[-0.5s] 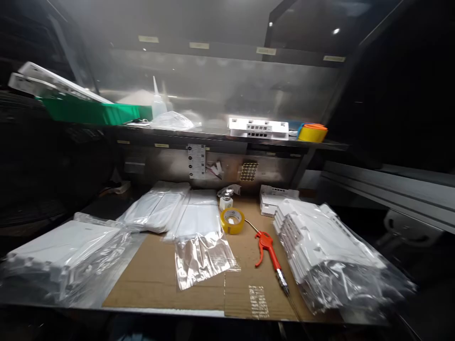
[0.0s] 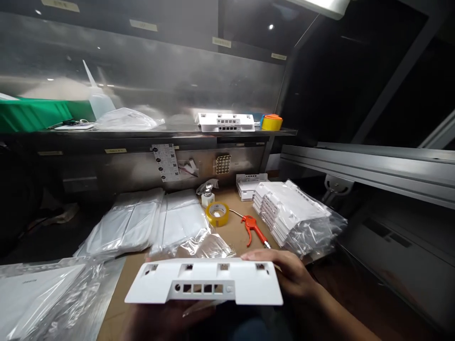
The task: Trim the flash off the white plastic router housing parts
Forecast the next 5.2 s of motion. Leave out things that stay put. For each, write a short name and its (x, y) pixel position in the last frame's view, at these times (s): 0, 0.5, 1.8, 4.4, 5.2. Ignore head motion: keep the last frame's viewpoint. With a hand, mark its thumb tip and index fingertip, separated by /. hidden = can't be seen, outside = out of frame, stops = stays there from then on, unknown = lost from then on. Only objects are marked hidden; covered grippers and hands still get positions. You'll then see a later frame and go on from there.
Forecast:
white plastic router housing: (205, 281) (181, 317) hidden (130, 276) (106, 300)
left hand: (162, 270)/(189, 260) (118, 315)/(151, 291) unknown
right hand: (268, 273)/(253, 260) (247, 278)/(234, 271) (232, 238)/(228, 233) (188, 230)/(184, 217) (211, 189)/(213, 185)

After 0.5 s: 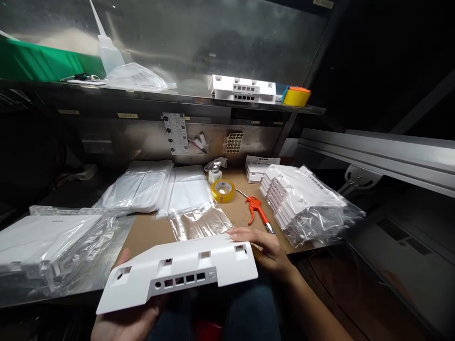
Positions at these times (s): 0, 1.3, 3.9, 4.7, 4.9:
white plastic router housing: (178, 270) hidden (137, 230) (116, 245) (123, 235)
right hand: (245, 249)/(232, 240) (234, 214)/(231, 210) (193, 202)/(190, 189) (219, 166)/(222, 163) (216, 168)/(219, 164)

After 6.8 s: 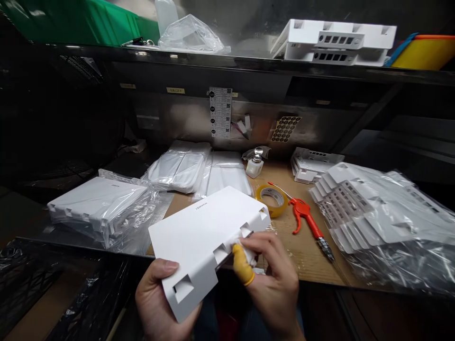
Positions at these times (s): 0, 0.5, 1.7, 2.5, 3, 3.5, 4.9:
white plastic router housing: (206, 242) (208, 236) (193, 238) (201, 242) (201, 240) hidden (225, 247)
small white wiping cloth: (245, 250) (214, 258) (304, 242) (266, 235) (299, 228) (303, 234) (294, 234)
left hand: (178, 258)/(172, 226) (177, 250)/(179, 222) (146, 233)/(169, 227) (151, 235)/(170, 226) (147, 232)/(163, 222) unknown
right hand: (238, 251)/(238, 246) (216, 257)/(215, 254) (303, 243)/(304, 238) (269, 240)/(270, 230) (299, 238)/(307, 228) (299, 242)/(306, 233) (295, 236)/(293, 230)

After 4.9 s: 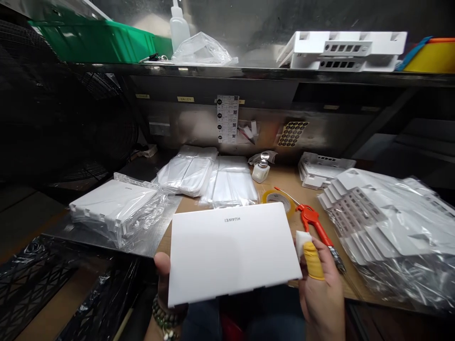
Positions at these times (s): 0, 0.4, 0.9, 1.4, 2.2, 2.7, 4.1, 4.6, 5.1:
white plastic router housing: (232, 252) (236, 261) (245, 248) (245, 250) (253, 248) (247, 246) (206, 240) (207, 253) (214, 265)
small white wiping cloth: (302, 242) (304, 240) (339, 240) (327, 241) (322, 239) (328, 267) (276, 251) (288, 236) (281, 218)
left hand: (162, 250)/(202, 237) (194, 257)/(200, 242) (233, 265)/(230, 255) (221, 258)/(225, 247) (227, 270)/(234, 258) (200, 222)/(229, 214) (165, 231)/(181, 230) (162, 238)/(183, 243) (170, 260)/(183, 243)
right hand: (303, 245)/(301, 238) (303, 246)/(302, 238) (342, 247)/(338, 236) (335, 246)/(322, 236) (330, 242)/(318, 240) (335, 259)/(319, 252) (285, 256)/(284, 250) (290, 239)/(286, 235) (285, 221)/(283, 216)

